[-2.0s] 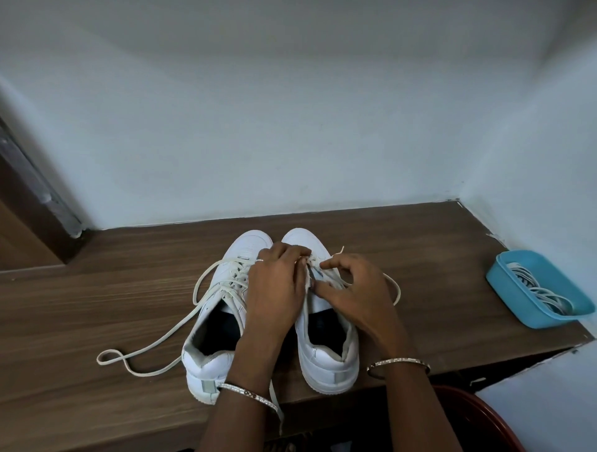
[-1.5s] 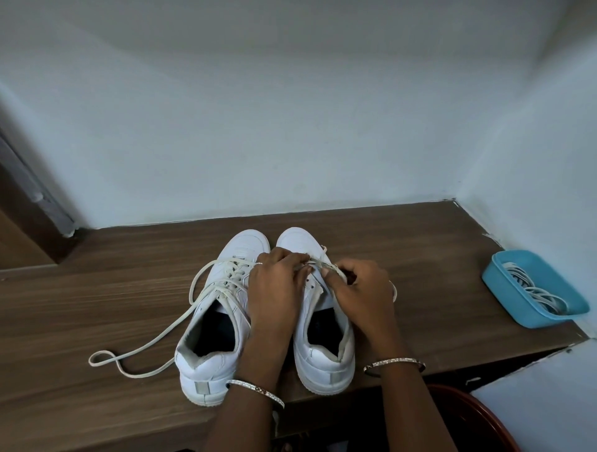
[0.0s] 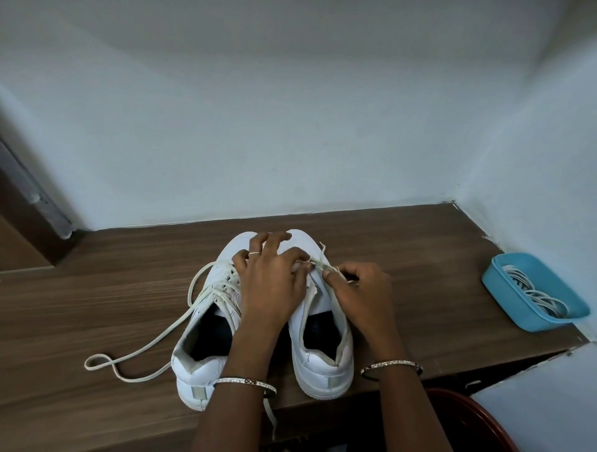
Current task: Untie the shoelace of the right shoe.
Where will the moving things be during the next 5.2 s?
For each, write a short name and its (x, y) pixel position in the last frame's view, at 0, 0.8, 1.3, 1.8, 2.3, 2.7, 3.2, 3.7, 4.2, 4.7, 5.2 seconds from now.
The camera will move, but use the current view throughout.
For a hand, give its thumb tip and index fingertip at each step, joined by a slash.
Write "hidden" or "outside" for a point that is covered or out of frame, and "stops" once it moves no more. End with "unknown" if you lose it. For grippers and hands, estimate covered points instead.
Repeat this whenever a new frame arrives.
off-white shoelace: (315, 264) (312, 261) (311, 261) (311, 263) (283, 258) (307, 264) (310, 264) (281, 268) (285, 265) (293, 263) (293, 262)
left hand: (304, 265)/(302, 262) (291, 259)/(289, 257) (291, 261)/(294, 252) (300, 261)/(299, 258) (222, 238)/(218, 240) (296, 270)/(298, 265) (295, 262)/(298, 261) (226, 236)/(220, 223) (319, 317)/(296, 292) (289, 305)/(291, 310) (299, 281)/(286, 305)
right hand: (326, 267)/(329, 282) (327, 268)/(328, 280) (326, 269)/(329, 281) (326, 269)/(329, 283) (327, 269)/(331, 285) (326, 269)/(332, 288) (326, 269)/(331, 287) (326, 270)/(326, 279) (314, 276)/(298, 257) (306, 261)/(309, 267) (305, 263)/(303, 252)

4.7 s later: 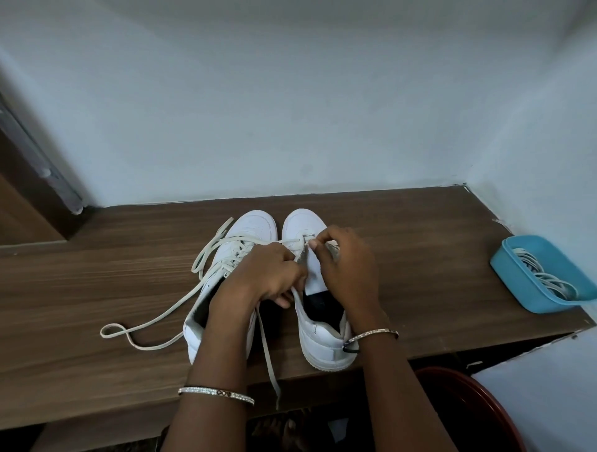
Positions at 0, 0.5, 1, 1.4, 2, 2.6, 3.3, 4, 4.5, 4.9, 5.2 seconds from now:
off-white shoelace: (301, 240) (301, 239) (310, 241) (308, 241) (319, 240) (312, 239) (322, 241) (313, 237) (311, 237) (286, 221) (283, 239)
left hand: (296, 281)/(299, 286) (307, 258)/(293, 282) (310, 261)/(295, 279) (308, 260)/(296, 281) (311, 262)/(294, 282) (309, 263)/(295, 282) (325, 247)/(299, 284) (288, 225)/(293, 229) (297, 237)/(282, 214) (265, 199)/(281, 211) (228, 184)/(226, 209)
right hand: (314, 239)/(317, 245) (313, 241)/(312, 230) (369, 226)/(369, 229) (315, 247)/(313, 236) (399, 246)/(401, 242) (326, 238)/(320, 238) (383, 249)/(393, 236) (331, 241)/(329, 245) (339, 240)/(336, 242) stops

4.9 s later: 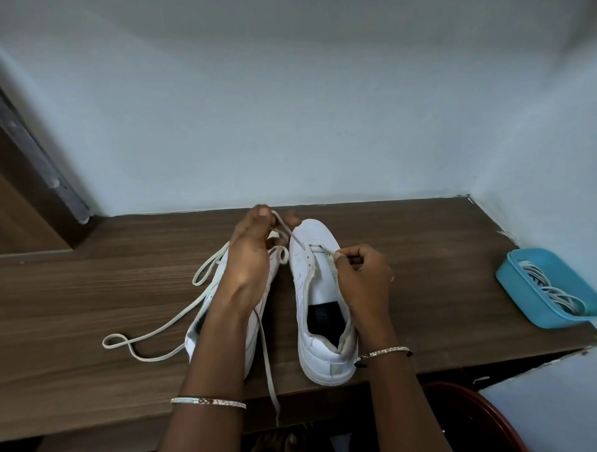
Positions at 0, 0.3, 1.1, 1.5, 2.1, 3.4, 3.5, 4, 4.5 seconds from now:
off-white shoelace: (289, 233) (286, 251) (273, 224) (259, 247) (287, 251) (254, 256) (262, 272) (339, 239) (309, 239)
left hand: (269, 211)/(284, 223) (233, 196)/(230, 221) (238, 203)/(250, 215) (227, 196)/(222, 228) (297, 245)/(287, 242) (220, 179)/(232, 207) (216, 181)/(228, 212) (334, 249)/(308, 278) (292, 207)/(301, 220)
right hand: (340, 251)/(339, 253) (339, 252)/(339, 254) (339, 253)/(340, 255) (339, 253)/(340, 255) (340, 254)/(339, 255) (272, 274)/(258, 237) (274, 272)/(261, 256) (410, 200)/(396, 207) (329, 205)/(313, 225)

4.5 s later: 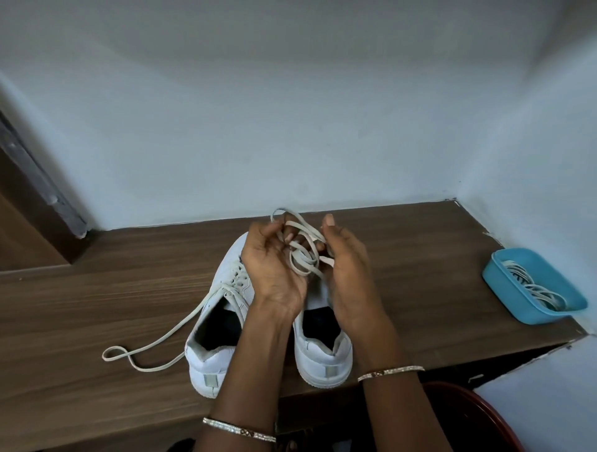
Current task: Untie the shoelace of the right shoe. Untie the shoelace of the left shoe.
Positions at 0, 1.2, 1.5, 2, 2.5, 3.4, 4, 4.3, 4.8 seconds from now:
white sneaker: (321, 308) (321, 308) (321, 308) (321, 308) (321, 308) (321, 316) (318, 325) stops
white sneaker: (223, 312) (223, 312) (223, 312) (223, 312) (223, 312) (244, 303) (268, 309) stops
off-white shoelace: (302, 246) (513, 405) (483, 425) outside outside outside outside hidden hidden
off-white shoelace: (199, 308) (199, 308) (199, 308) (199, 308) (199, 308) (239, 291) (267, 284) stops
left hand: (284, 218)/(293, 229) (506, 422)/(506, 419) (486, 438)/(497, 428) (485, 410)/(499, 415) (335, 329)/(350, 332) (209, 317)/(219, 291) (251, 281)/(254, 280) (253, 280)/(253, 275) (259, 288)/(259, 286)
right hand: (319, 214)/(304, 233) (551, 390)/(530, 395) (515, 411)/(507, 427) (530, 381)/(522, 389) (388, 306)/(384, 320) (285, 304)/(298, 284) (279, 285)/(278, 277) (269, 287)/(269, 280) (270, 285)/(271, 285)

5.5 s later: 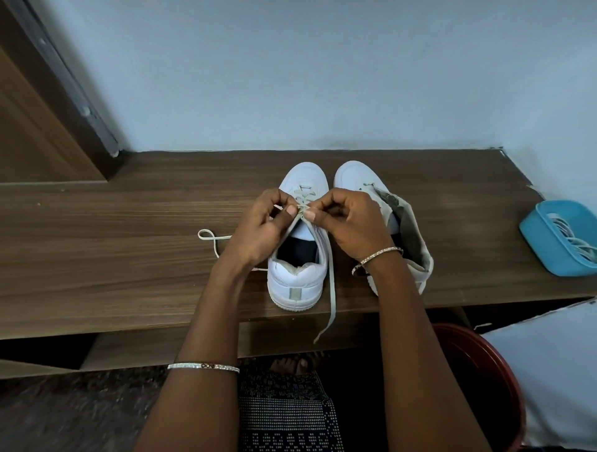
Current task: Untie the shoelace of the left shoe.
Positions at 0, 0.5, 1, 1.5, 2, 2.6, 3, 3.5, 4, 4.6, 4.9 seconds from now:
off-white shoelace: (302, 211) (309, 205) (307, 207) (312, 208) (305, 205) (305, 209) (304, 212) (308, 210) (309, 208) (294, 203) (290, 205)
left hand: (296, 206)/(298, 210) (296, 191)/(290, 212) (188, 205)/(201, 213) (296, 200)/(299, 195) (263, 189)/(258, 181) (301, 224)/(302, 207) (303, 220)/(301, 209) (307, 213)/(308, 209) (296, 202)/(306, 195) (256, 180)/(271, 183) (254, 197)/(258, 177)
right hand: (305, 214)/(311, 212) (339, 180)/(336, 187) (444, 158)/(436, 179) (356, 167)/(347, 184) (316, 220)/(316, 218) (302, 222)/(315, 209) (312, 220)/(317, 220) (320, 221)/(325, 217) (317, 221)/(322, 211) (315, 221)/(323, 215) (319, 219)/(327, 214)

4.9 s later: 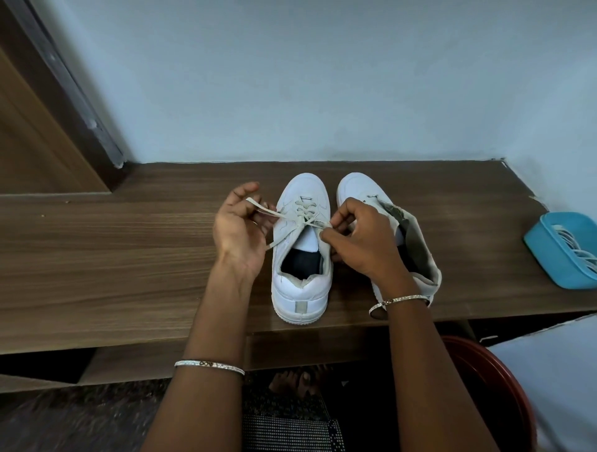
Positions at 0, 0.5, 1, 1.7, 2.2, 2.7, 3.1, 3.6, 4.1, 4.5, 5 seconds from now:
off-white shoelace: (294, 216) (308, 220) (297, 213) (303, 218) (299, 207) (289, 219) (301, 216) (308, 213) (307, 217) (315, 211) (303, 218)
left hand: (258, 209)/(262, 189) (321, 226)/(311, 217) (275, 192)/(277, 199) (313, 217)/(312, 209) (265, 187)/(269, 188) (257, 190)/(248, 186) (295, 234)/(290, 201) (298, 232)/(289, 206) (297, 228)/(291, 206) (295, 229)/(290, 203) (300, 223)/(284, 221)
right hand: (324, 232)/(331, 226) (322, 231)/(333, 227) (324, 233)/(334, 229) (323, 231)/(334, 228) (323, 232)/(334, 228) (316, 231)/(310, 213) (308, 220)/(308, 215) (339, 197)/(335, 201) (307, 223)/(307, 218) (355, 189)/(360, 192) (307, 221)/(308, 218)

